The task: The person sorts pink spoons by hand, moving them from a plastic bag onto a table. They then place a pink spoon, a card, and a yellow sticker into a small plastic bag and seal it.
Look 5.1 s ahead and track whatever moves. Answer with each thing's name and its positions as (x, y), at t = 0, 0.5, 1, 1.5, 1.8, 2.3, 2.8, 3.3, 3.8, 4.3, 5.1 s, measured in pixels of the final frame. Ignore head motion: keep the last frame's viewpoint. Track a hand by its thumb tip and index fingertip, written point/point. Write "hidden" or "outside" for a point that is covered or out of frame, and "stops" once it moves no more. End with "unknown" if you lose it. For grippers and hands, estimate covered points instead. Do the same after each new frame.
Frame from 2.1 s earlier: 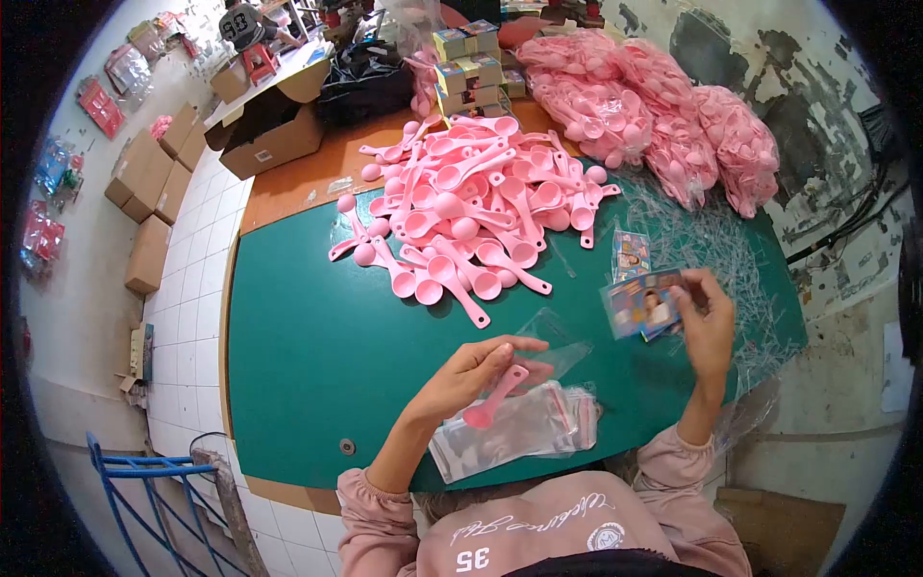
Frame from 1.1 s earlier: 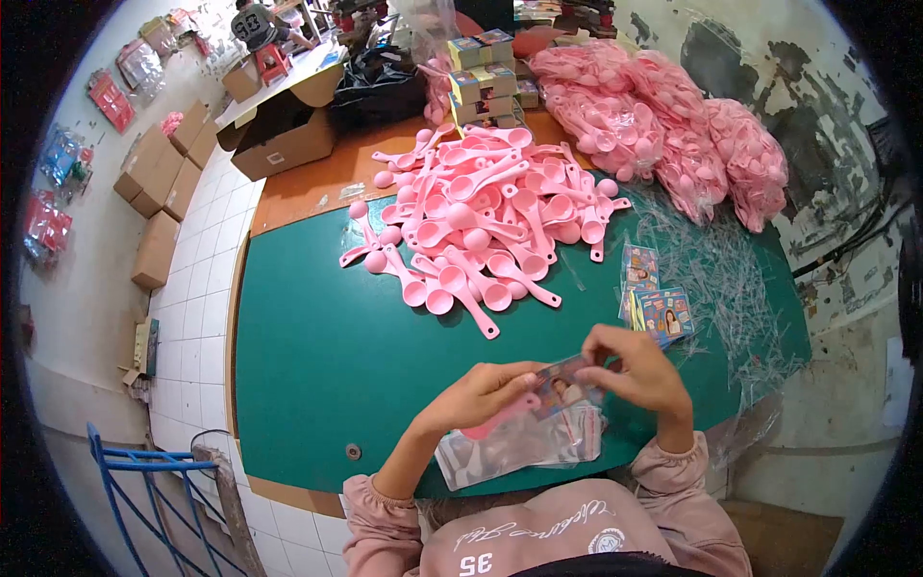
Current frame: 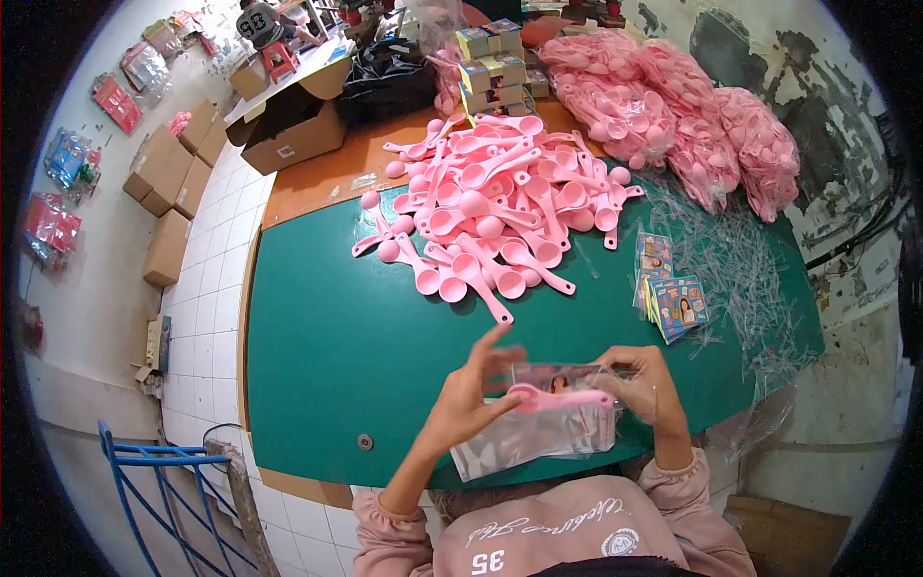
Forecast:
pink plastic spoon: (557, 398) (548, 389) (546, 386) (553, 397) (548, 402) (554, 393) (559, 394) (554, 393) (548, 400) (344, 290) (344, 290)
picture card with yellow back: (555, 379) (532, 347) (533, 346) (533, 357) (530, 359) (531, 357) (538, 362) (532, 358) (531, 362) (313, 300) (313, 300)
small clear plastic bag: (565, 389) (536, 367) (535, 364) (535, 375) (532, 378) (534, 371) (541, 370) (535, 367) (532, 371) (320, 300) (320, 300)
pink plastic spoon: (535, 267) (535, 267) (535, 267) (535, 267) (535, 267) (535, 267) (535, 267) (535, 267) (535, 267) (546, 276) (596, 356)
small clear plastic bag: hidden hidden hidden hidden hidden hidden hidden hidden hidden (550, 416) (528, 418)
left hand: (531, 403)/(515, 334) (520, 441)/(493, 396) (513, 434)/(495, 392) (532, 436)/(527, 394) (529, 436)/(539, 411) (520, 433)/(539, 422) (538, 432)/(532, 421) (528, 410)/(518, 408) (516, 407)/(512, 386) (538, 408)/(537, 388) (543, 388)/(535, 373)
right hand: (589, 380)/(596, 370) (548, 448)/(543, 426) (536, 440)/(540, 426) (549, 457)/(553, 444) (713, 328)/(717, 329) (564, 420)/(565, 399) (571, 416)/(572, 406) (567, 398)/(574, 391) (570, 400)/(567, 380) (573, 302)/(574, 282) (647, 338)/(648, 324)

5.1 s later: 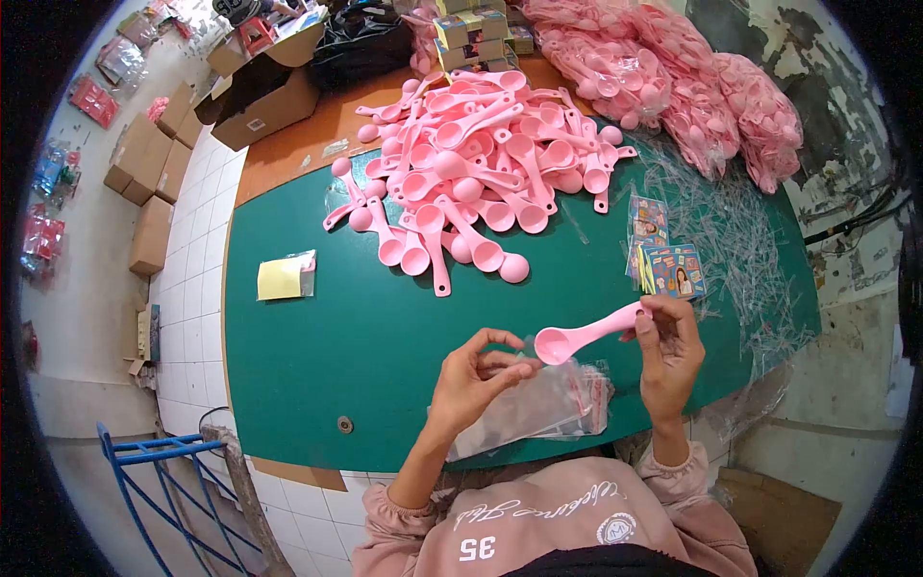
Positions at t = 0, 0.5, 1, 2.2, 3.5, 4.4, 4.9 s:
pink plastic spoon: (586, 333) (554, 358) (509, 389) (539, 402) hidden (546, 376) (556, 374)
picture card with yellow back: (675, 271) (675, 271) (675, 271) (570, 372) (525, 326) (527, 332) (534, 332)
small clear plastic bag: (512, 400) (511, 390) (525, 366) (536, 393) (526, 343) (529, 354) (537, 353)
left hand: (528, 366)/(518, 350) (532, 360)/(541, 342) (532, 336)/(548, 337) (567, 370)/(567, 313) (500, 412)/(486, 364) (512, 402)/(504, 367) (515, 402)/(530, 393)
right hand: (643, 315)/(643, 299) (594, 326)/(593, 311) (661, 299)/(649, 278) (584, 369)/(585, 347) (524, 425)/(527, 408) (582, 442)/(585, 430) (626, 375)/(630, 344)

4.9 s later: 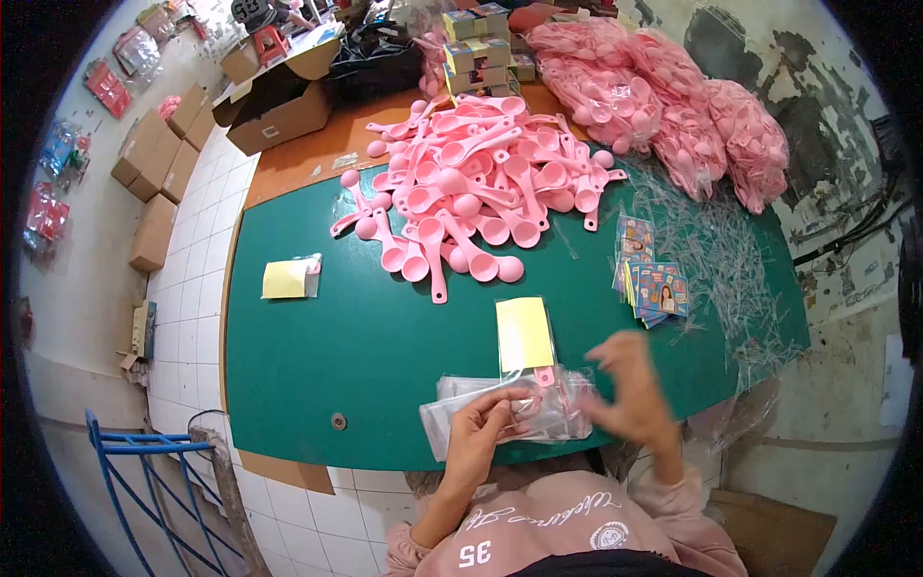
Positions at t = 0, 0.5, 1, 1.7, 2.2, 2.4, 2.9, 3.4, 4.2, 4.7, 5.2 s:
pink plastic spoon: (544, 375) (548, 391) (548, 393) (336, 330) (315, 333) stops
picture card with yellow back: (524, 333) (525, 350) (522, 349) (307, 308) (292, 311) stops
small clear plastic bag: (526, 353) (528, 363) (525, 359) (312, 314) (297, 318) stops
pink plastic spoon: (467, 248) (467, 248) (467, 248) (466, 246) (559, 279) (599, 326) (566, 337) (532, 362) (488, 385) stops
picture card with yellow back: hidden hidden hidden hidden hidden hidden hidden (663, 288) (634, 304) (608, 309) (583, 339)
small clear plastic bag: hidden hidden hidden (494, 412) (508, 408) (510, 398) (496, 384) (502, 383) (514, 366) (516, 371) (508, 376)
left hand: (504, 402)/(519, 395) (515, 415)/(508, 398) (514, 396)/(502, 388) (361, 347)/(348, 327) (525, 376)/(522, 364) (525, 365)/(519, 353) (517, 348)/(521, 329) (524, 349)/(538, 359) (521, 331)/(536, 342) stops
right hand: (611, 378)/(614, 347) (558, 404)/(561, 394) (556, 380)/(565, 376) (477, 277)/(483, 251) (548, 263)/(542, 255) (602, 303)/(606, 294) (593, 320)/(608, 292) (573, 340)/(578, 324) (655, 304)/(663, 286) (623, 319)/(628, 311) (615, 334)/(626, 322)

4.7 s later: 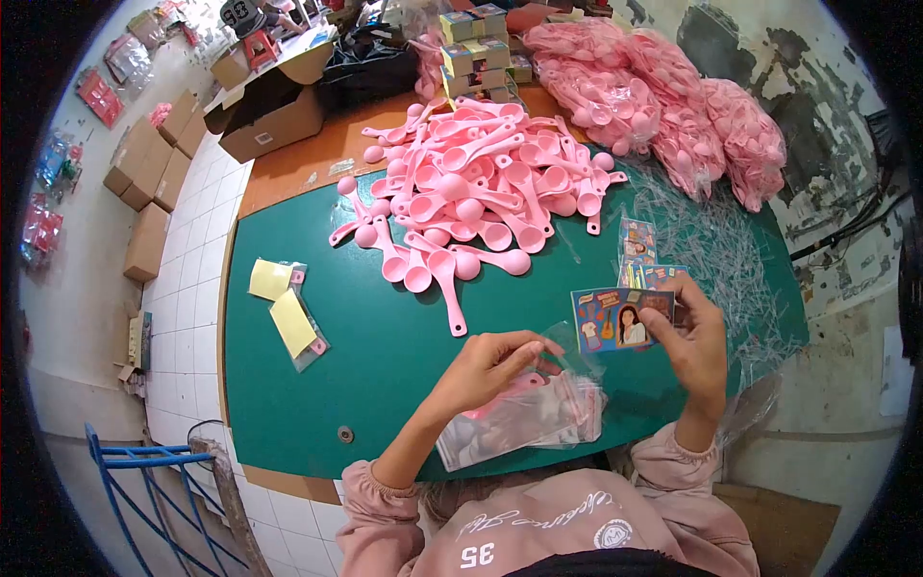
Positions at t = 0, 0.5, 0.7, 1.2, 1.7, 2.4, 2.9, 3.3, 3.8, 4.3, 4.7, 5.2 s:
pink plastic spoon: (505, 394) (500, 395) (499, 396) (500, 395) (498, 390) (488, 377) (505, 361) (502, 333) (518, 336) (524, 336) (520, 339) (515, 342)
picture card with yellow back: (622, 319) (597, 349) (606, 344) (603, 341) (602, 320) (563, 330) (533, 328) (517, 310) (510, 314) (492, 300) (488, 312) (484, 307)
small clear plastic bag: (526, 379) (519, 385) (518, 384) (511, 389) (509, 384) (506, 363) (511, 350) (516, 321) (520, 325) (498, 317) (492, 328) (489, 323)
left hand: (541, 343)/(556, 352) (537, 342)/(549, 353) (536, 344)/(547, 356) (535, 344)/(544, 356) (533, 339)/(539, 348) (511, 321)/(518, 331) (523, 323)/(512, 293) (475, 337)/(478, 302) (481, 351)/(486, 295) (490, 341)/(476, 302) (483, 376)/(462, 311) (486, 365)/(449, 299)
right hand: (633, 326)/(638, 317) (625, 341)/(636, 329) (623, 345)/(632, 334) (619, 347)/(630, 338) (621, 326)/(630, 322) (591, 324)/(600, 313) (535, 339)/(543, 322) (538, 314)/(539, 303) (545, 314)/(545, 308) (532, 354)/(519, 312) (511, 406)/(508, 382) (501, 396)/(502, 385)

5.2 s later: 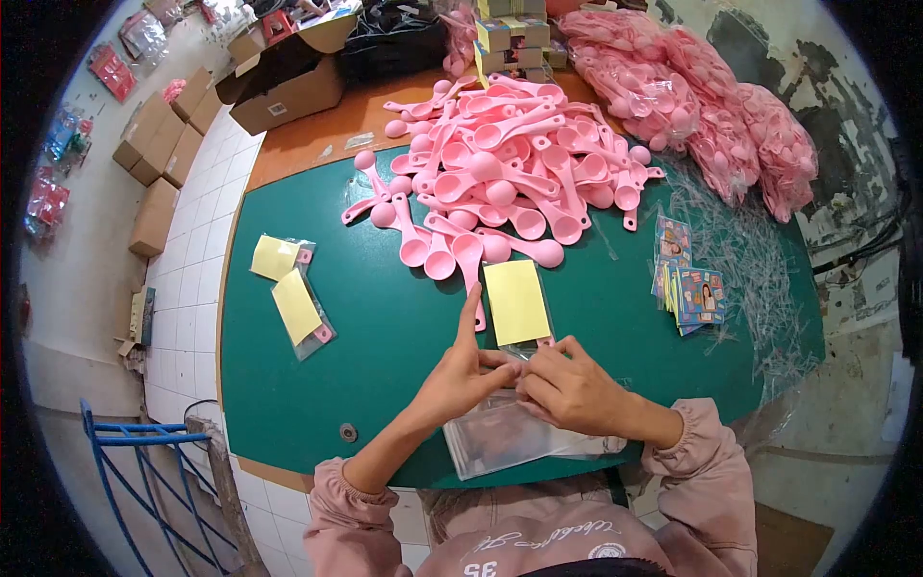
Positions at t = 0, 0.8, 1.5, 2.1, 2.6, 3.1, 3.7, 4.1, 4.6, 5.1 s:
pink plastic spoon: (545, 342) (547, 328) (544, 334) (515, 340) (417, 323) (332, 305) stops
picture card with yellow back: (516, 301) (516, 290) (512, 294) (493, 292) (305, 276) stops
small clear plastic bag: (519, 319) (524, 317) (515, 301) (496, 303) (308, 282) stops
pink plastic spoon: (472, 274) (472, 274) (472, 274) (472, 274) (472, 274) (472, 274) (462, 269) (634, 276) (637, 282) (608, 321)
small clear plastic bag: hidden hidden hidden hidden hidden hidden (527, 385) (534, 364) (532, 359) (532, 347)
stack of clear plastic bags: (531, 437) (531, 437) (531, 437) (531, 437) (531, 437) (535, 374) (532, 389) stops
stack of picture cards: (697, 297) (697, 297) (697, 297) (697, 297) (697, 297) (691, 299) (719, 305) stops
left hand: (513, 366)/(474, 290) (500, 350)/(511, 335) (510, 343)/(494, 333) (466, 328)/(468, 290) (392, 350)/(373, 299) (553, 408)/(580, 343) (553, 346)/(551, 333) (540, 325)/(541, 315) (537, 309)/(532, 296) (546, 308)/(552, 296)
right hand: (526, 401)/(530, 390) (550, 346)/(555, 332) (550, 316)/(555, 318) (559, 310)/(555, 295) (655, 351)/(655, 306) (683, 287)/(687, 269) (480, 287)/(486, 258) (632, 251)/(632, 241) (636, 254)/(636, 246) (602, 276)/(620, 266)

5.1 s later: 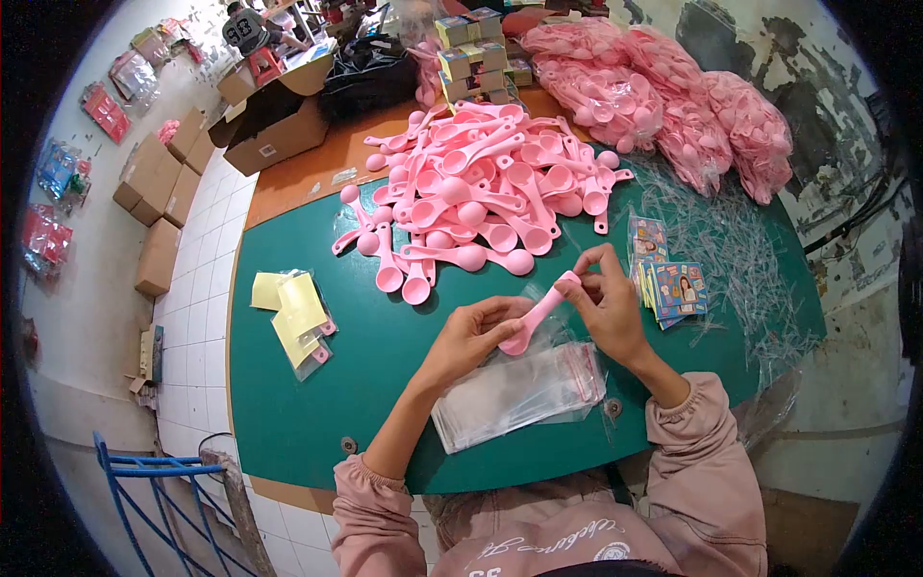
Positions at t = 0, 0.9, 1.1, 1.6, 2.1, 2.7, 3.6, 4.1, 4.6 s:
pink plastic spoon: (538, 314) (490, 344) (487, 347) (458, 361) (471, 356) (475, 350) (503, 336) (498, 332) (483, 313)
picture card with yellow back: (681, 287) (660, 269) (655, 257) (670, 255) (572, 240) (547, 292) (528, 303) (501, 302) (497, 280)
small clear plastic bag: (508, 353) (496, 344) (491, 345) (492, 333) (498, 331) (499, 325) (525, 313) (516, 312) (509, 288)
stack of picture cards: (676, 291) (657, 277) (652, 269) stops
left hand: (517, 315)/(524, 304) (487, 295)/(509, 298) (488, 297)/(510, 301) (474, 291)/(502, 297) (496, 292)/(517, 298) (500, 294)/(511, 303) (474, 325)/(475, 293) (466, 295)/(476, 280) (456, 289)/(444, 270)
right hand: (564, 279)/(582, 268) (668, 313)/(666, 246) (659, 286)/(662, 230) (693, 239)/(699, 229) (611, 232)/(612, 225) (583, 270)/(584, 260) (555, 313)/(563, 312) (566, 331)/(549, 314) (553, 328)/(544, 313)

